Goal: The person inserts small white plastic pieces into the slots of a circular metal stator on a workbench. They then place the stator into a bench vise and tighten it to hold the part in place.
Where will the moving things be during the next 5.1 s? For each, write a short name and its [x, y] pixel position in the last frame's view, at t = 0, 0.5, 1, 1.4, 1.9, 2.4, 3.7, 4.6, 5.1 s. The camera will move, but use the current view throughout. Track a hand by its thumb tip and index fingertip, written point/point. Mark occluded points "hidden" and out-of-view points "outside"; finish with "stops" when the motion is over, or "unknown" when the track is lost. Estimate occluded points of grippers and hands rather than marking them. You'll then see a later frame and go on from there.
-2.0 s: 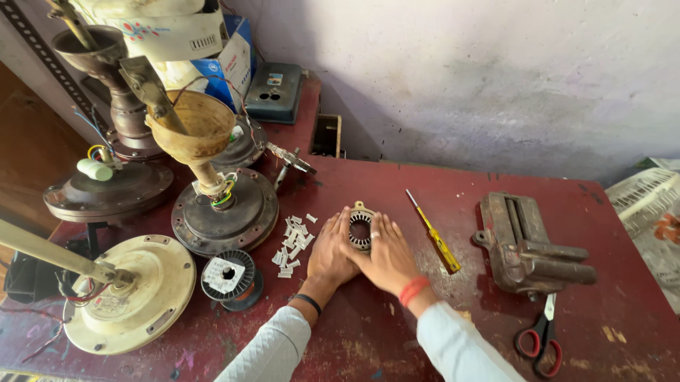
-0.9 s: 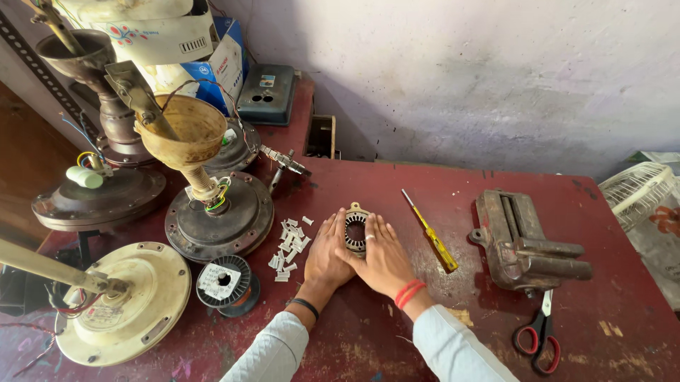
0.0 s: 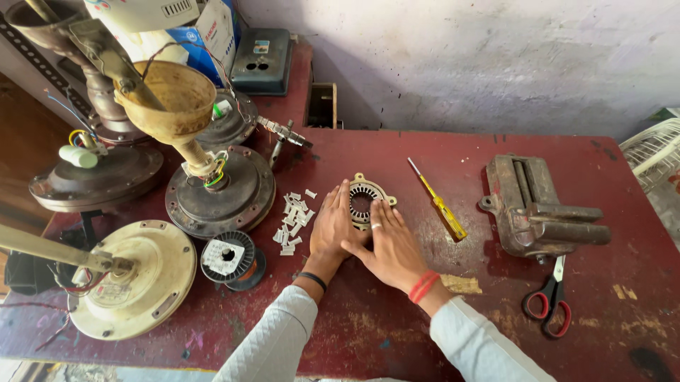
metal bench vise: [534, 209] [534, 209] [534, 209] [534, 209] [534, 209] [534, 209] [428, 190] stops
small dark sandpaper piece: hidden hidden [381, 246] [392, 263] stops
left hand: [370, 225]/[342, 179] [364, 214]/[342, 173] [371, 220]/[356, 184] [372, 234]/[368, 208] [375, 222]/[371, 200] [377, 217]/[368, 200] [373, 220]/[362, 204] stops
right hand: [345, 237]/[380, 194] [349, 220]/[378, 181] [384, 261]/[388, 251] [414, 239]/[410, 251] [413, 238]/[408, 255] [401, 253]/[411, 278] [439, 186]/[430, 180] [443, 230]/[431, 237] [429, 236]/[427, 241]

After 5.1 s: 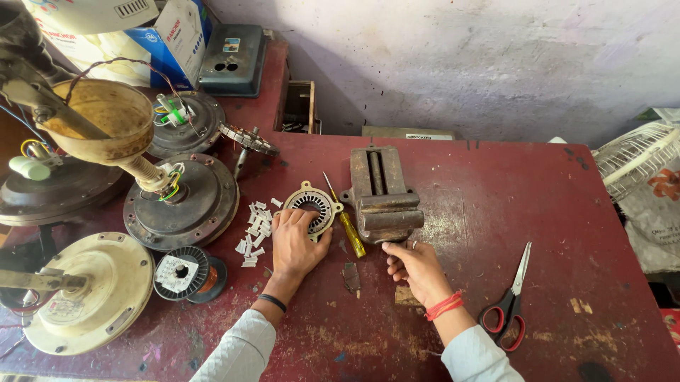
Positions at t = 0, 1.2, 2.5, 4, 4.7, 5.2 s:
left hand: [328, 229]/[316, 216] [326, 229]/[315, 214] [327, 231]/[315, 216] [326, 231]/[315, 217] [326, 231]/[315, 216] [296, 196]/[302, 201]

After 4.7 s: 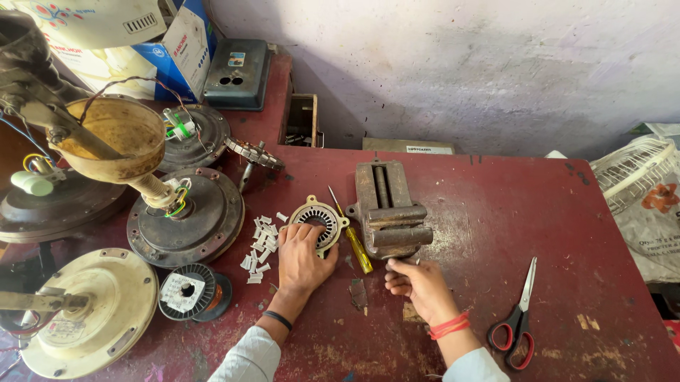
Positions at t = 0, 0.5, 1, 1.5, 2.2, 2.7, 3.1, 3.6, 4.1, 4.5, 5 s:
circular slotted metal stator: [314, 225] [317, 215] [380, 209] [398, 206] [399, 201] [356, 251] [361, 253] [370, 251] [399, 206] stops
metal bench vise: [390, 212] [396, 213] [401, 232] [407, 238] [394, 232] stops
left hand: [334, 245]/[323, 229] [304, 209]/[309, 214] [379, 185]/[383, 194] [399, 180]/[403, 194] [383, 160]/[388, 182] [362, 164]/[362, 214] [378, 167]/[380, 210] [402, 176]/[404, 199] [354, 187]/[389, 181] [385, 193]/[398, 191] [392, 215]/[389, 194]
right hand: [392, 261]/[388, 267] [384, 263]/[386, 269] [384, 261]/[385, 267] [383, 262]/[386, 268] [398, 257]/[392, 266] [400, 239]/[397, 249] [394, 252]/[390, 246] [400, 249]/[403, 250] [421, 213]/[429, 214] [417, 218]/[423, 209] [418, 216]/[422, 198]

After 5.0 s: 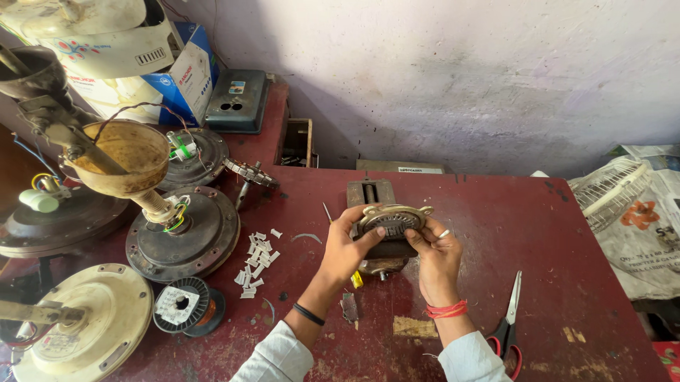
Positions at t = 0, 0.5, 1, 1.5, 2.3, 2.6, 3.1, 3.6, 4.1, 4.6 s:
circular slotted metal stator: [392, 224] [377, 210] [367, 236] [387, 213] [389, 213] [379, 210] [404, 211] [389, 220] [393, 226] [391, 226]
left hand: [383, 230]/[380, 210] [342, 197]/[365, 203] [388, 228]/[404, 241] [377, 232]/[370, 225] [374, 219]/[374, 212] [382, 226]/[372, 205] [380, 220]/[355, 191] [380, 229]/[378, 219] [382, 233]/[378, 228] [381, 233]/[379, 227]
right hand: [408, 232]/[413, 215] [425, 220]/[421, 210] [386, 222]/[386, 200] [403, 208]/[404, 189] [425, 196]/[420, 178] [411, 207]/[414, 213] [415, 214]/[405, 213] [430, 239]/[428, 240] [380, 277]/[385, 284] [380, 275]/[384, 282]

